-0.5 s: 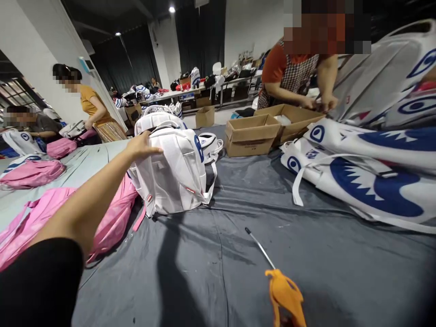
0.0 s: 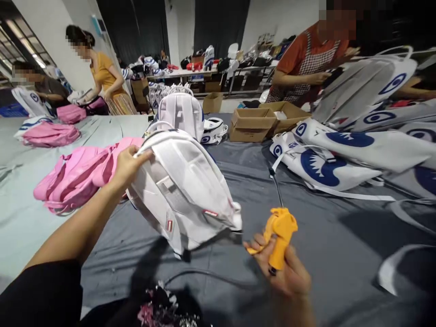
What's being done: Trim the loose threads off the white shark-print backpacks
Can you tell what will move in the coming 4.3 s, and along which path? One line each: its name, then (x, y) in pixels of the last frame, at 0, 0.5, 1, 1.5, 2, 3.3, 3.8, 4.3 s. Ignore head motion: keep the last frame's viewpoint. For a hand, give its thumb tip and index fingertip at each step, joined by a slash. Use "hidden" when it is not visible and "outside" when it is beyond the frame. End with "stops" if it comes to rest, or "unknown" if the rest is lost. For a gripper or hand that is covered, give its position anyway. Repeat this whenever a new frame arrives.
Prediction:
white shark-print backpack: (183, 191) (171, 252) (172, 250) (177, 254) (174, 257) (174, 246) (175, 248) hidden
orange air blow gun: (279, 232) (265, 254) (211, 250) (181, 262) (204, 246) (215, 271) (225, 307) outside
left hand: (151, 159)/(143, 161) (113, 311)/outside (131, 280)/(132, 260) (119, 281)/(130, 300) (122, 285)/(131, 291) (157, 289)/(162, 287) (160, 291)/(168, 283) unknown
right hand: (288, 243)/(265, 236) (251, 290)/(245, 279) (181, 268)/(192, 273) (160, 285)/(174, 296) (195, 269)/(206, 272) (208, 290)/(221, 292) outside outside

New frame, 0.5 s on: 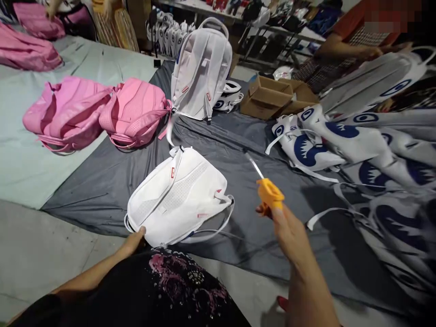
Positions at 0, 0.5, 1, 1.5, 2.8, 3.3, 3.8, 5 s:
orange air blow gun: (270, 194) (202, 194) (169, 219) (200, 214) (216, 234) (220, 253) (208, 275) (191, 261)
left hand: (143, 224)/(139, 238) (149, 209)/(147, 196) (138, 209)/(148, 221) (143, 211)/(148, 217) (171, 216)/(173, 215) (174, 216)/(178, 214) unknown
right hand: (274, 206)/(260, 205) (210, 197)/(213, 203) (186, 209)/(195, 217) (214, 201)/(218, 204) (219, 215)/(225, 217) (230, 233)/(234, 239) (214, 286)/(218, 288) (196, 261)/(187, 263)

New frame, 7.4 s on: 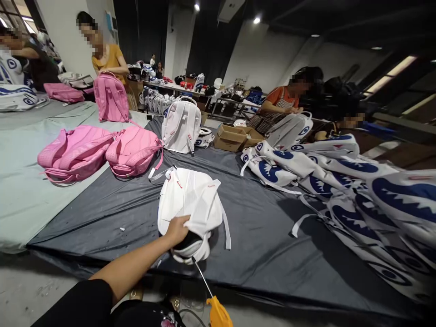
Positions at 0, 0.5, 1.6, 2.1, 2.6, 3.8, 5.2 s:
white shark-print backpack: (189, 211) (191, 207) (201, 222) (182, 202) (180, 205) (190, 207) (183, 200)
orange air blow gun: (193, 303) (209, 284) hidden (185, 260) hidden (198, 247) (201, 210)
left hand: (189, 226)/(197, 218) (178, 271)/(178, 270) (214, 228)/(217, 232) (185, 186)/(185, 189) (176, 187)/(174, 194) (197, 191)/(187, 194) (177, 230)/(181, 230)

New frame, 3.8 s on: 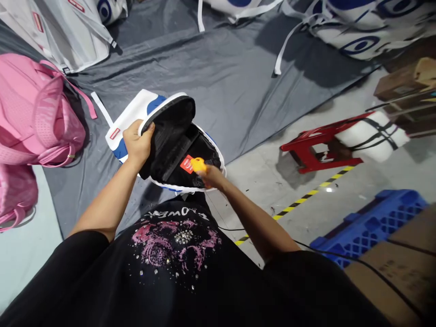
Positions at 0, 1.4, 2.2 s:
white shark-print backpack: (163, 144) (153, 139) (150, 141)
orange air blow gun: (198, 165) (178, 136) (180, 148)
left hand: (154, 121)/(146, 135) (169, 175)/(173, 171) (164, 190)/(164, 191)
right hand: (199, 170)/(200, 170) (180, 146)/(186, 142) (178, 150)/(192, 144)

